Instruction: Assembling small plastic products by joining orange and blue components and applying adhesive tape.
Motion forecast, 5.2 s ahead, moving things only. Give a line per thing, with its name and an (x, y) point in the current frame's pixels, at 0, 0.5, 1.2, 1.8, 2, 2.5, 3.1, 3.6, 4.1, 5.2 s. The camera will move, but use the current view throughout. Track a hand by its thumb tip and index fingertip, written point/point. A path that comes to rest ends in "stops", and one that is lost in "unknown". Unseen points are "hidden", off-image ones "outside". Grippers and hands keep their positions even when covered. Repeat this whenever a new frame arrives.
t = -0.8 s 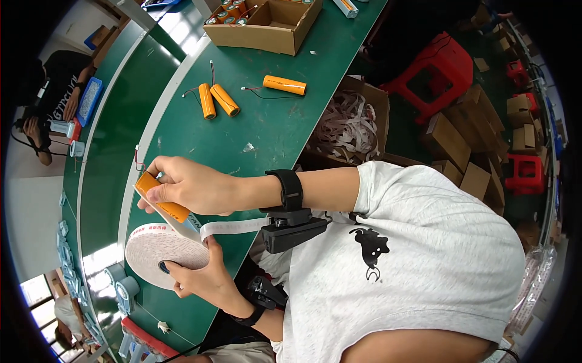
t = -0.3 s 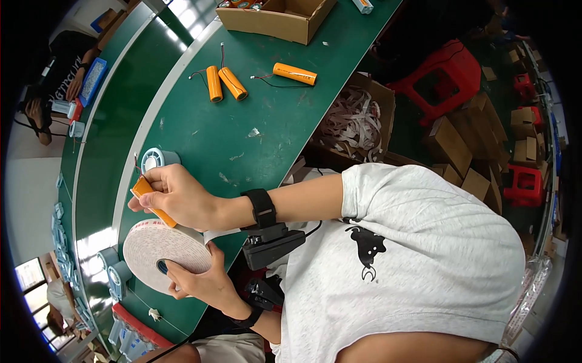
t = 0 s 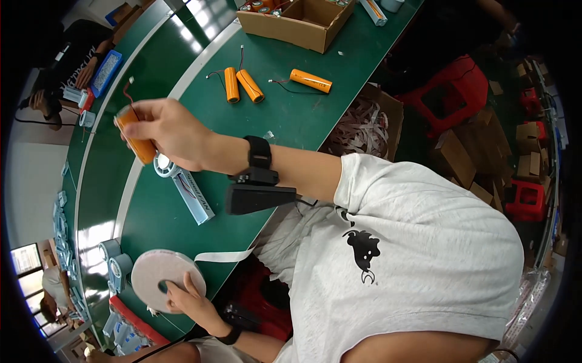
orange battery with wire lead: (135, 135) (200, 181) (226, 182) (230, 197) (251, 183) (327, 173) (313, 158) (353, 158) (370, 146) (366, 126)
roll of white foam tape: (167, 281) (173, 264) (173, 264) (173, 264) (173, 264) (173, 264) (173, 264) (173, 264) hidden hidden
piece of white foam tape: hidden (192, 187) (222, 189) (262, 179) (276, 176) (310, 169) (307, 168) (346, 165) (343, 160) (328, 176)
left hand: (191, 274)/(171, 277) (182, 170)/(162, 142) (229, 194)/(197, 165) (208, 202)/(195, 191) (230, 187)/(225, 186) (302, 167)/(305, 162) (305, 179)/(298, 169) (341, 173)/(338, 171) (340, 162)/(334, 143) (326, 173)/(327, 168)
right hand: (125, 126)/(118, 124) (192, 167)/(178, 175) (212, 169)/(199, 181) (227, 203)/(213, 182) (251, 192)/(240, 170) (327, 164)/(318, 150) (317, 159)/(308, 146) (356, 145)/(344, 140) (371, 139)/(359, 132) (369, 117)/(360, 115)

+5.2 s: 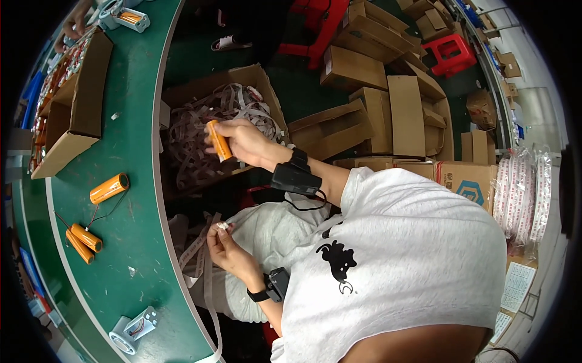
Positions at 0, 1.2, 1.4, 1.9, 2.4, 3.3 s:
orange battery with wire lead: (219, 141) (285, 95) (297, 117) (281, 129) (279, 130) (292, 126)
cardboard box of tape backing scraps: (223, 127) (219, 132) (214, 140) (212, 144) (212, 144) (223, 146)
left hand: (218, 226)/(217, 217) (187, 182)/(185, 179) (204, 195)/(200, 190) (214, 207)/(215, 203) (219, 203)/(217, 203) (215, 211)/(212, 212)
right hand: (214, 130)/(205, 134) (290, 90)/(283, 83) (299, 108)/(292, 101) (280, 123)/(275, 119) (276, 125)/(273, 122) (287, 120)/(285, 116)

